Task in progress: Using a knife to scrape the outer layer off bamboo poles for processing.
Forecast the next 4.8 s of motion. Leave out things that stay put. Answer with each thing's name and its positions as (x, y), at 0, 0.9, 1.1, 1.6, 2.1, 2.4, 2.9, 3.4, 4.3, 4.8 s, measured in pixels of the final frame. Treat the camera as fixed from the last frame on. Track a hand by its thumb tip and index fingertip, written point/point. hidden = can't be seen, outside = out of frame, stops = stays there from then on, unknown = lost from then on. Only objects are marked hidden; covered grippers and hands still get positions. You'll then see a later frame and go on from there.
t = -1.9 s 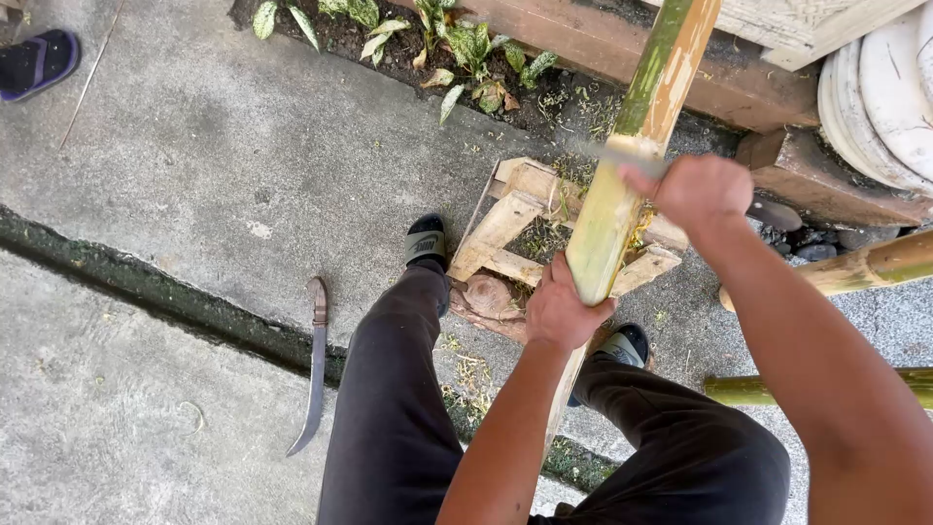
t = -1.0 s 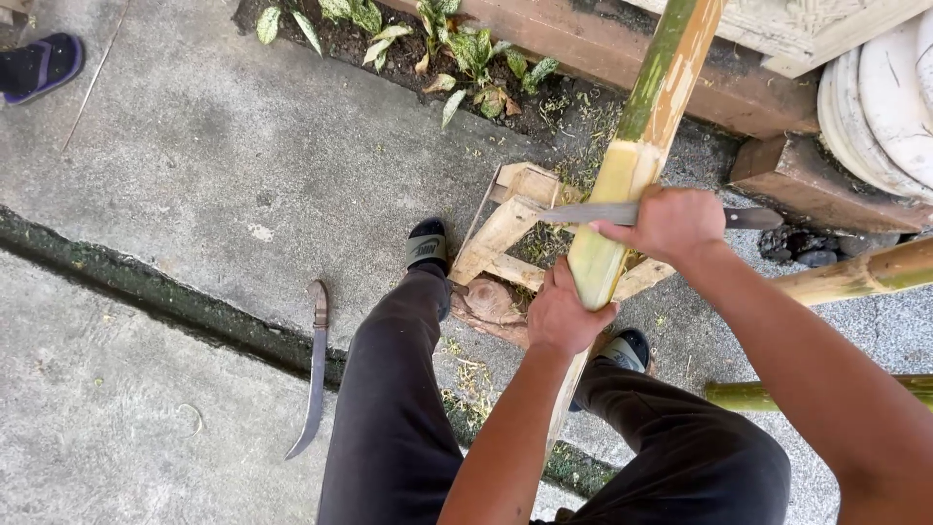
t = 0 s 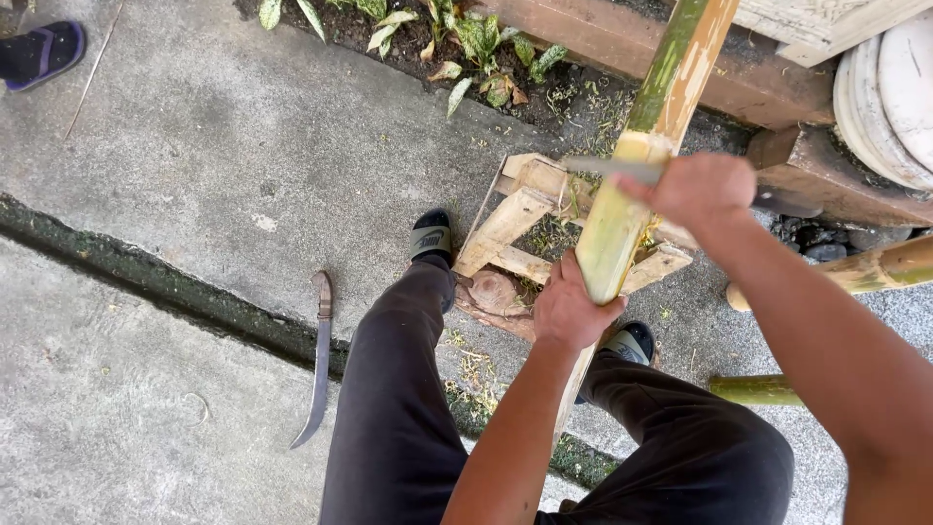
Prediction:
knife with a dark wooden handle: (671, 176) (745, 263) (735, 259) (622, 264) (634, 245) (634, 249) (634, 256) (638, 264) (643, 232) (646, 228)
partly scraped bamboo pole: (617, 216) (603, 260) (594, 262) (593, 260) (604, 248) (607, 242) (608, 246) (605, 246) (609, 242) (611, 240)
left hand: (624, 306)/(563, 250) (635, 201)/(598, 147) (589, 82)/(553, 64) (577, 228)/(563, 206) (606, 206)/(578, 200) (606, 216)/(576, 195) (602, 225)/(572, 213) (595, 236)/(563, 217) (609, 198)/(582, 191) (617, 187)/(586, 177)
right hand: (627, 186)/(697, 206) (783, 254)/(690, 277) (775, 251)/(685, 267) (594, 252)/(623, 272) (608, 229)/(631, 254) (601, 242)/(625, 269) (602, 248)/(628, 272) (607, 260)/(636, 278) (618, 217)/(640, 248) (620, 211)/(640, 243)

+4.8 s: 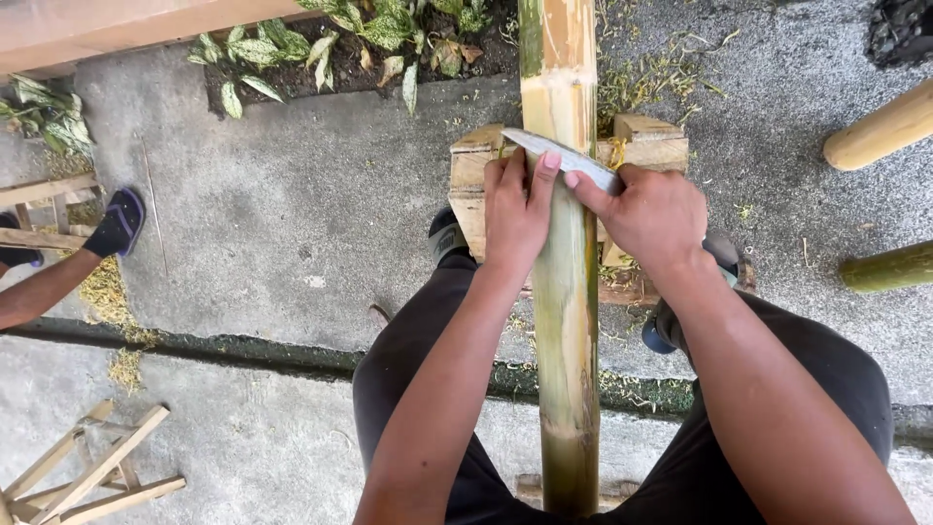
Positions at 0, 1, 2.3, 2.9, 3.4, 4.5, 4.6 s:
knife with a dark wooden handle: (618, 187) (629, 170) (734, 175) (625, 303) (604, 313) (601, 285) (602, 304)
partly scraped bamboo pole: (563, 230) (566, 236) (566, 257) (553, 262) (553, 261) (555, 251) (554, 250)
left hand: (551, 162)/(528, 153) (561, 169)/(509, 140) (595, 320)/(542, 281) (524, 310)/(521, 284) (564, 328)/(541, 297) (560, 297)/(532, 269) (565, 312)/(531, 281)
right hand: (569, 185)/(626, 201) (583, 163)/(628, 193) (706, 159)/(675, 166) (596, 306)/(620, 291) (571, 328)/(609, 301) (566, 300)/(609, 278) (571, 317)/(611, 291)

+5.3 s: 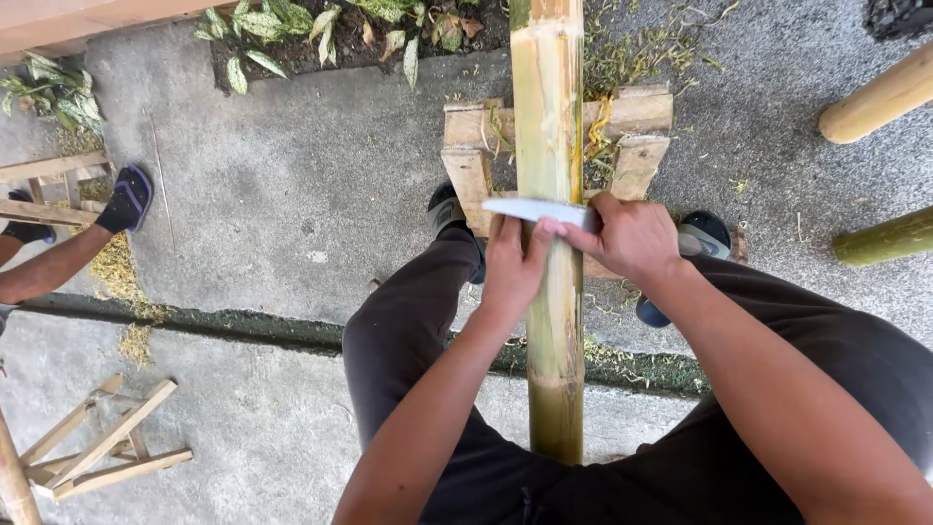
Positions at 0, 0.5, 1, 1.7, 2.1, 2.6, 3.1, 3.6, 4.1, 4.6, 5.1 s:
knife with a dark wooden handle: (595, 220) (596, 232) (595, 219) (609, 275) (602, 253) (599, 273) (594, 246) (596, 246) (598, 255) (594, 253) (593, 237)
left hand: (552, 224)/(531, 208) (550, 236)/(532, 221) (550, 224)/(531, 215) (569, 286)/(537, 262) (556, 254)/(535, 235) (558, 287)/(535, 265) (554, 261)/(533, 244) (558, 253)/(529, 231) (559, 258)/(530, 239) (556, 259)/(534, 253) (553, 241)/(530, 236)
right hand: (556, 235)/(603, 222) (560, 249)/(607, 233) (557, 234)/(609, 226) (577, 286)/(622, 271) (567, 269)/(615, 252) (566, 291)/(604, 258) (561, 266)/(599, 230) (562, 264)/(607, 246) (566, 274)/(607, 255) (561, 272)/(603, 256) (561, 250)/(606, 237)

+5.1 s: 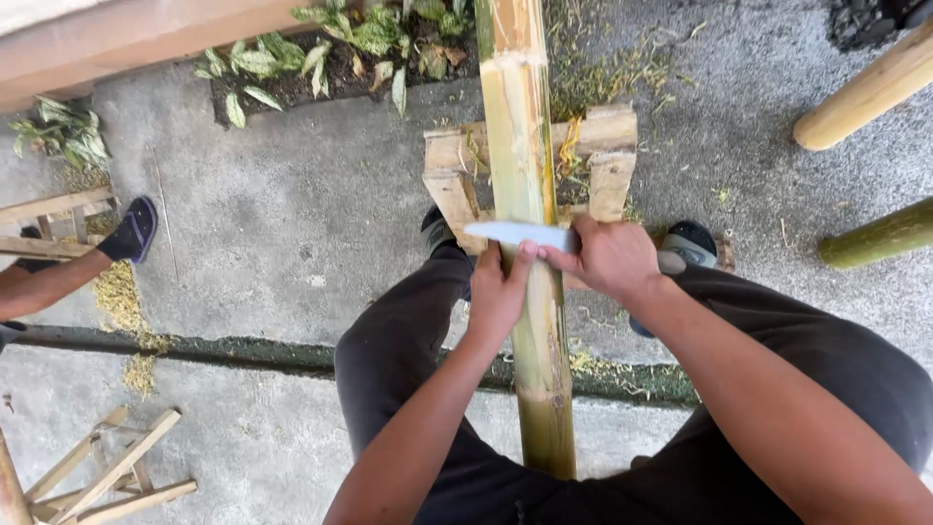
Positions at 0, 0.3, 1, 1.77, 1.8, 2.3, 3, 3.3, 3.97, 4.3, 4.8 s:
knife with a dark wooden handle: (573, 241) (575, 265) (578, 236) (586, 310) (590, 324) (591, 337) (579, 281) (591, 337) (577, 289) (582, 302) (583, 326)
left hand: (532, 246)/(513, 241) (536, 272)/(518, 263) (529, 244)/(521, 244) (551, 320)/(530, 297) (554, 334)/(532, 309) (557, 348)/(512, 313) (542, 288)/(527, 278) (554, 347)/(524, 313) (541, 301)/(521, 282) (544, 310)/(527, 290) (549, 337)/(503, 303)
right hand: (542, 254)/(587, 240) (544, 283)/(589, 265) (542, 255)/(592, 240) (562, 324)/(601, 300) (567, 338)/(602, 313) (565, 351)/(597, 322) (549, 306)/(592, 281) (563, 359)/(598, 329) (549, 307)/(583, 285) (554, 328)/(593, 310) (550, 346)/(595, 328)

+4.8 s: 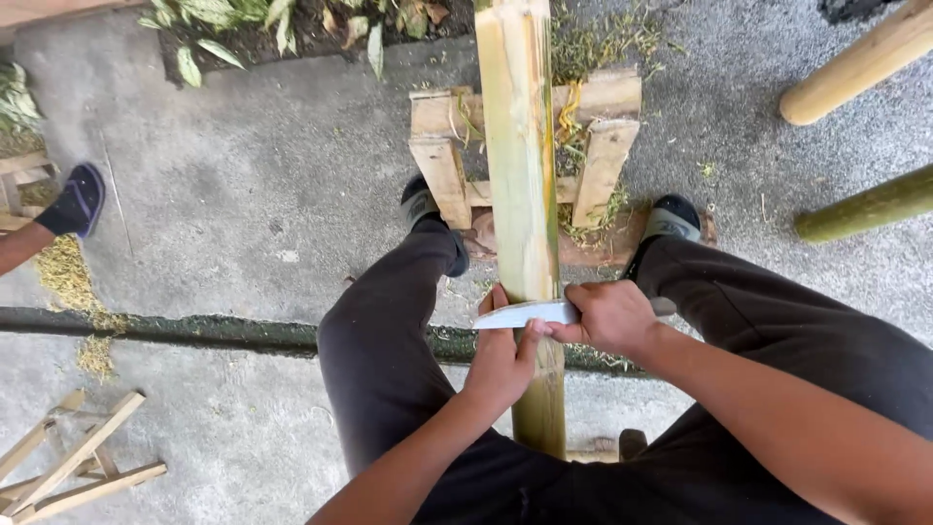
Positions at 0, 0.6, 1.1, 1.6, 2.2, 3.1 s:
knife with a dark wooden handle: (573, 311) (568, 273) (576, 295) (599, 209) (686, 202) (616, 222)
partly scraped bamboo pole: (525, 190) (527, 200) (531, 205) (527, 208) (531, 194) (544, 188)
left hand: (540, 322)/(493, 289) (531, 280)/(510, 259) (543, 302)/(523, 278) (567, 241)/(486, 211) (552, 218)/(495, 197) (576, 238)/(529, 232)
right hand: (541, 331)/(585, 314) (534, 279)/(577, 261) (546, 303)/(590, 294) (577, 169)/(582, 207) (671, 180)/(633, 188) (597, 217)/(595, 231)

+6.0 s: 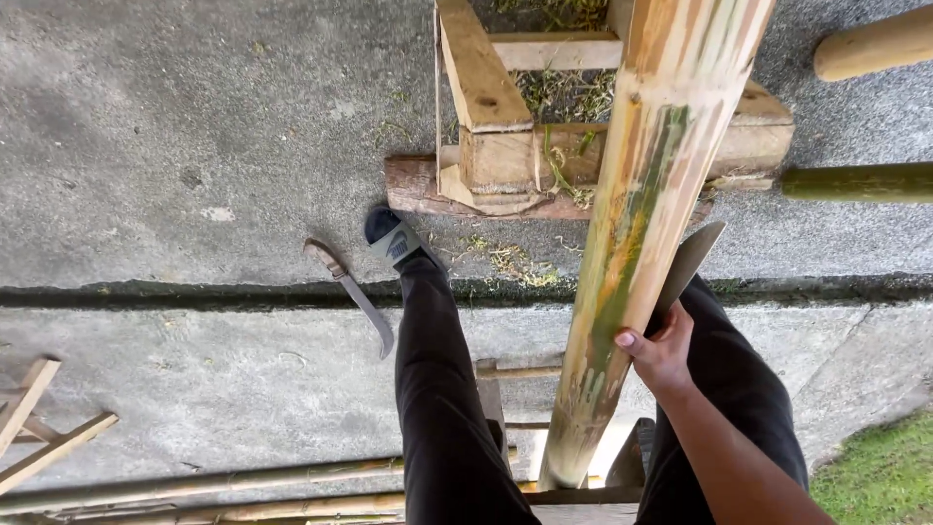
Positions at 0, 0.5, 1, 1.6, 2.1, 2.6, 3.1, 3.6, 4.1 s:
knife with a dark wooden handle: (665, 303) (671, 304) (654, 286) (651, 340) (606, 491) (624, 431) (631, 428) (636, 417) (642, 416)
partly scraped bamboo pole: (641, 226) (650, 223) (611, 250) (607, 362) (578, 487) stops
right hand: (620, 333)/(635, 290) (629, 343)/(636, 284) (603, 335)/(616, 271) (596, 360)/(611, 315) (570, 495)/(621, 479) (557, 472)/(615, 454) (557, 470)/(616, 455) stops

